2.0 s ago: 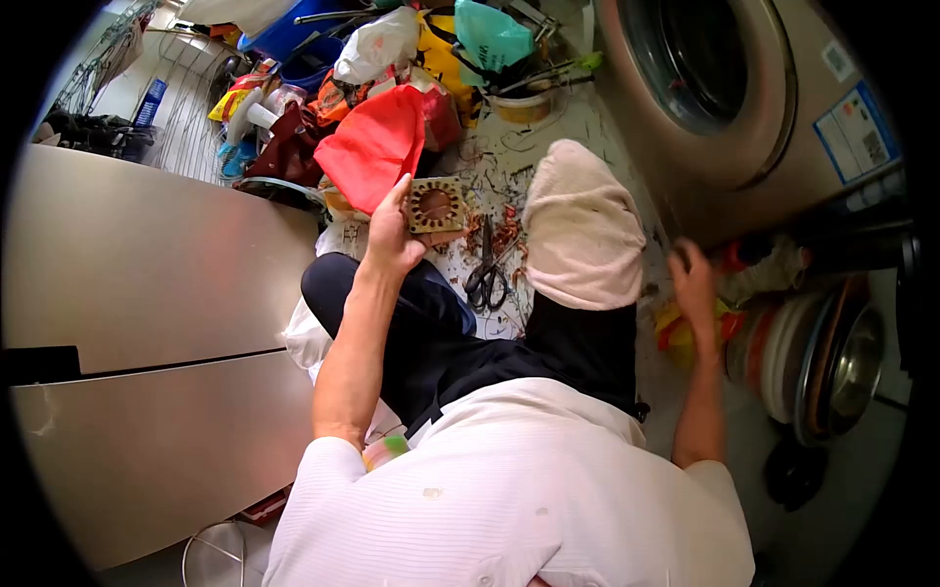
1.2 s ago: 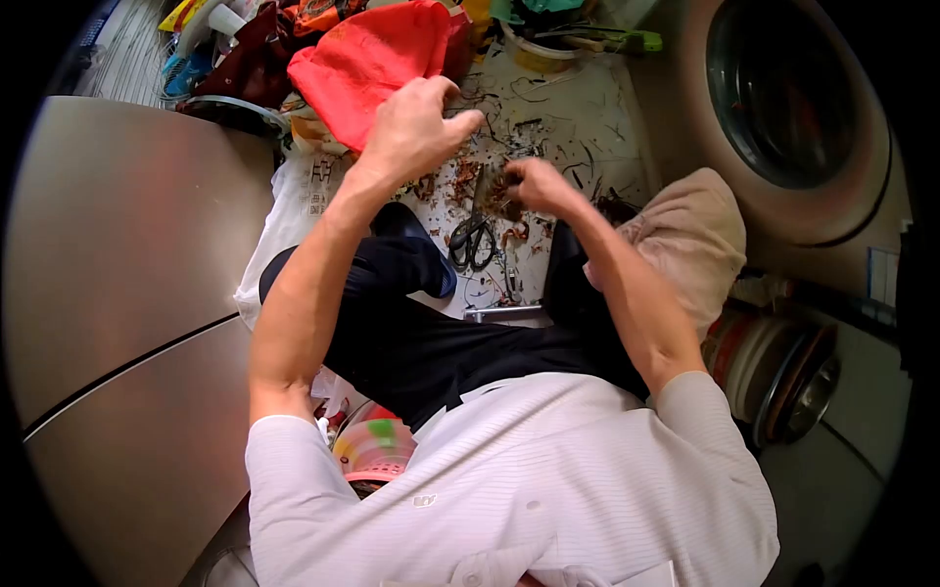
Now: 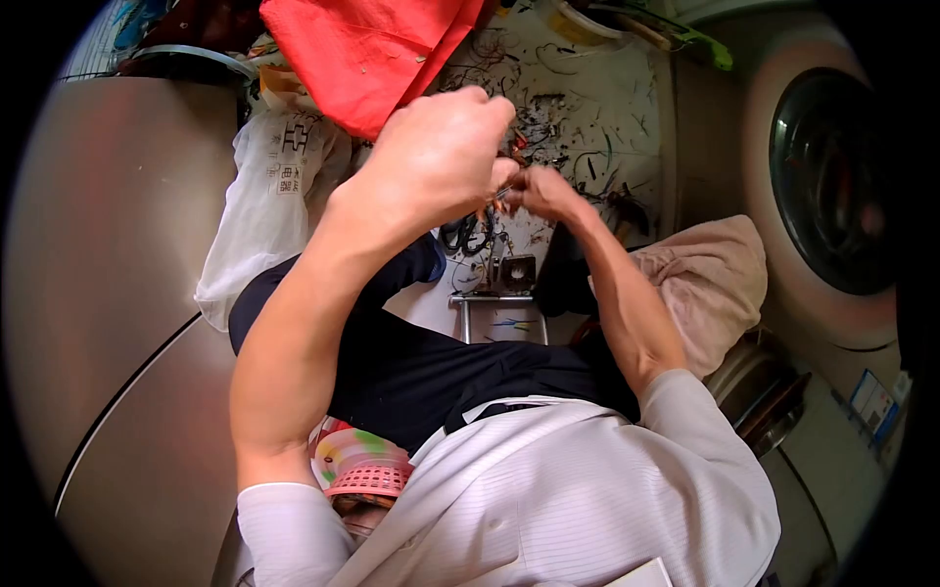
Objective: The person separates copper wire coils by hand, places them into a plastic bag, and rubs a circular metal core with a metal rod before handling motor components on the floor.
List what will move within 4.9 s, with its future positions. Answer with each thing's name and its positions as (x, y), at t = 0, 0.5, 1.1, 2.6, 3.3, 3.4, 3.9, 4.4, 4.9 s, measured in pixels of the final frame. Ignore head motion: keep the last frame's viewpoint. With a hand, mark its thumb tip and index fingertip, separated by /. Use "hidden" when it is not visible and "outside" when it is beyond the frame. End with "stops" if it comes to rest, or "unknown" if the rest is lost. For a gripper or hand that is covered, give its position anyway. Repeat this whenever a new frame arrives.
copper wire bundle: (507, 194) (507, 141) (503, 33) (469, 6) (442, 5) (435, 21) (493, 84) (495, 82) (503, 75)
left hand: (501, 160)/(492, 118) (493, 146)/(479, 122) (540, 36)/(534, 25) outside (499, 5)/(501, 6) (490, 21)/(488, 18) (558, 85)/(544, 79) (539, 58)/(544, 60) (576, 72)/(591, 68)
right hand: (508, 199)/(514, 200) (494, 113)/(496, 126) (522, 199)/(530, 204) (509, 170)/(502, 158) (534, 143)/(529, 140) (555, 128)/(539, 124) (530, 127)/(528, 97) (615, 84)/(616, 19) (565, 75)/(573, 13)

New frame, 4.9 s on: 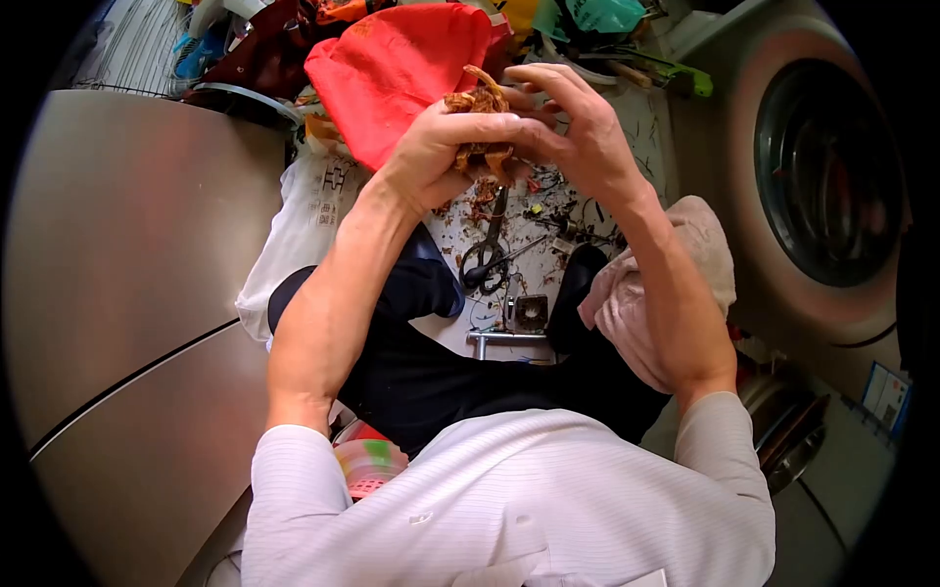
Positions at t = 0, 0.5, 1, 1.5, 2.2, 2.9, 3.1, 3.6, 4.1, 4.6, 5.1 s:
copper wire bundle: (482, 126) (351, 68) (365, 58) (421, 93) (475, 141) (468, 135) (478, 133) (428, 113) (344, 88) (324, 84) (317, 83)
left hand: (511, 116)/(533, 111) (354, 28)/(360, 33) (385, 17)/(403, 20) (446, 69)/(445, 77) (490, 111)/(491, 104) (492, 117)/(503, 101) (499, 128)/(510, 101) (451, 105)/(453, 73) (369, 62)/(376, 47) (311, 59)/(332, 49) (312, 53)/(323, 41)
right hand: (514, 120)/(515, 72) (503, 191)/(492, 182) (488, 183)/(484, 178) (528, 155)/(515, 152) (486, 194)/(495, 152) (512, 172)/(505, 137) (535, 119)/(535, 83) (545, 132)/(548, 131) (464, 199)/(467, 196) (446, 208)/(442, 202) (495, 187)/(497, 197)

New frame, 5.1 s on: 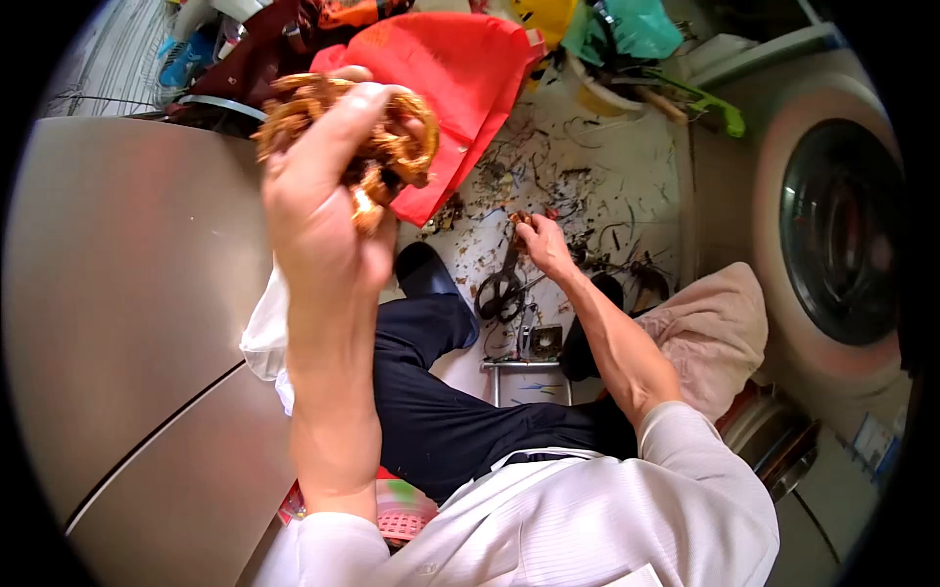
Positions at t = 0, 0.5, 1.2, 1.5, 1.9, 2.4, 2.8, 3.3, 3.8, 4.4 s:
copper wire bundle: (357, 139) (617, 241) (639, 102) (643, 108) (639, 126) (625, 129) (633, 116) (640, 122) (660, 156) (592, 255)
left hand: (350, 94)/(363, 74) (610, 187)/(650, 157) (619, 59)/(643, 53) (659, 93)/(671, 79) (664, 113)/(669, 97) (640, 108)/(648, 106) (660, 108)/(664, 99) (685, 136)/(672, 81) (694, 177)/(692, 116) (590, 286)/(614, 248)
right hand: (522, 225)/(523, 233) (764, 219)/(741, 196) (687, 98)/(686, 81) (685, 115)/(682, 90) (685, 144)/(679, 116) (667, 162)/(659, 121) (676, 132)/(682, 99) (683, 136)/(680, 123) (696, 146)/(684, 140) (638, 256)/(638, 248)

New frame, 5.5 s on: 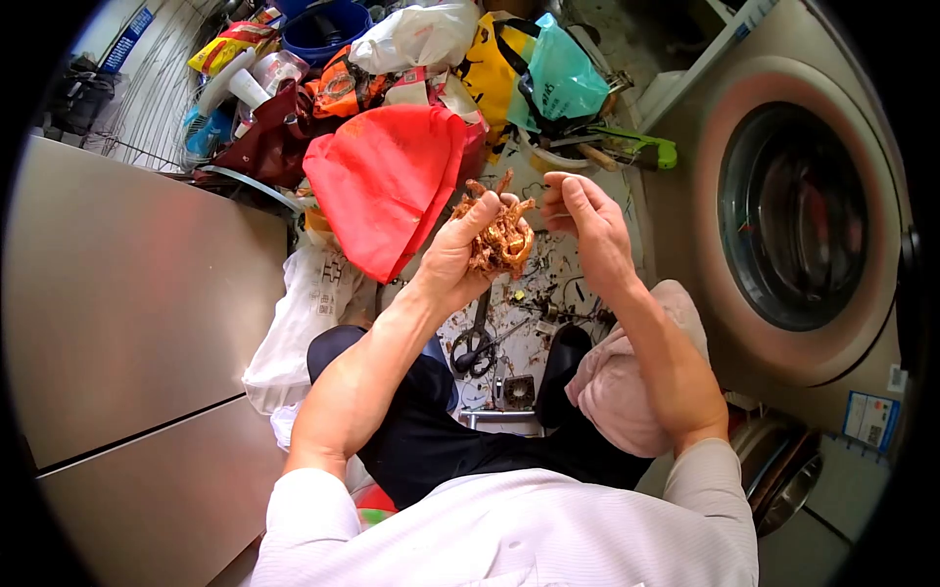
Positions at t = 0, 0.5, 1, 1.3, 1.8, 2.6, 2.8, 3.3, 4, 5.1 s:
copper wire bundle: (498, 235) (519, 214) (503, 217) (502, 211) (540, 235) (530, 287) (530, 286) (514, 248) (501, 242) (432, 232)
left hand: (484, 197)/(515, 205) (483, 163)/(529, 169) (507, 174)/(525, 199) (528, 186)/(538, 187) (568, 242)/(568, 220) (560, 273)/(557, 279) (556, 275)/(553, 279) (538, 223)/(543, 227) (496, 182)/(518, 189) (421, 164)/(455, 156)
right hand: (564, 182)/(544, 182) (538, 173)/(538, 154) (524, 186)/(517, 167) (521, 171)/(524, 155) (542, 161)/(511, 171) (508, 215)/(488, 253) (504, 213)/(487, 237) (557, 154)/(532, 164) (494, 218)/(490, 189) (532, 354)/(538, 349)

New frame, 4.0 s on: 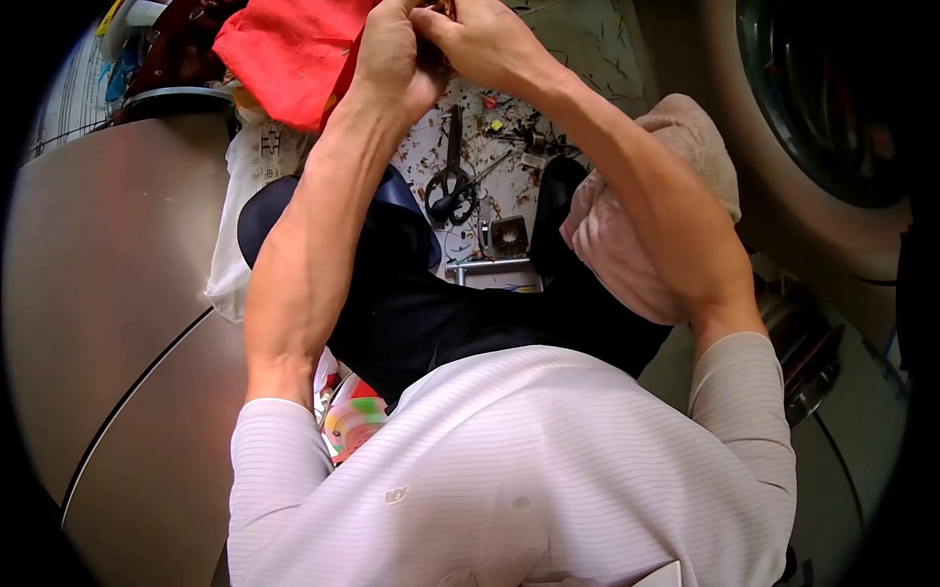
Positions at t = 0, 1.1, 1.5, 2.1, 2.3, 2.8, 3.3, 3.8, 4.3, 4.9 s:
copper wire bundle: (433, 32) (317, 34) (328, 38) (326, 36) (326, 36) (323, 35) (357, 24) (336, 15) hidden hidden
left hand: outside outside outside outside outside outside outside outside (192, 6)/outside (164, 45)/(216, 3)
right hand: (414, 1)/outside (520, 193)/(527, 188) (528, 182)/(541, 181) (515, 190)/(518, 191) (499, 196)/(500, 192) (485, 175)/(480, 160) (522, 55)/(511, 43) outside (380, 52)/(368, 19) (478, 245)/(484, 243)

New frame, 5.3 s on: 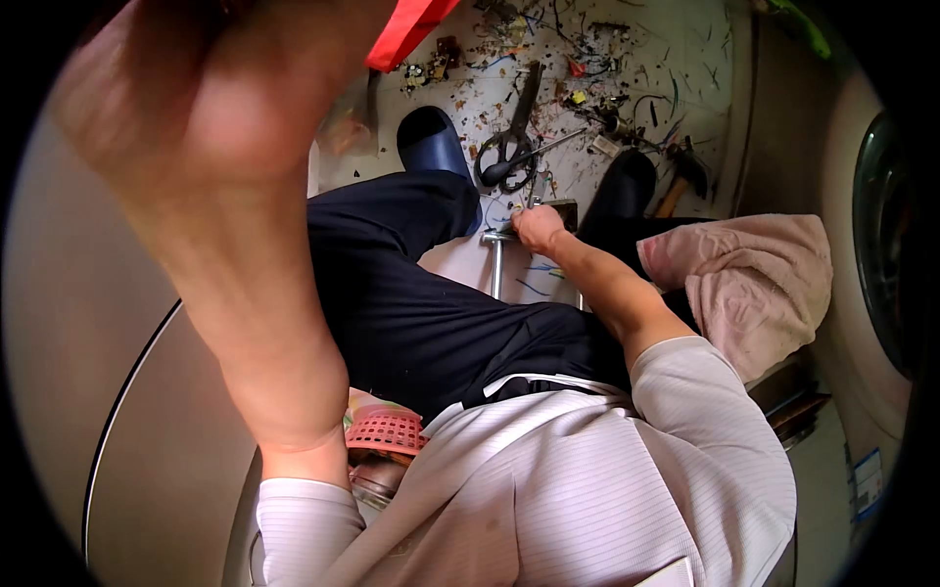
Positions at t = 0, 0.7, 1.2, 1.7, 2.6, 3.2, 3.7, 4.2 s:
copper wire bundle: hidden outside hidden (745, 27) (600, 121) outside hidden hidden
right hand: (520, 229)/(522, 225) (739, 25)/(728, 23) unknown

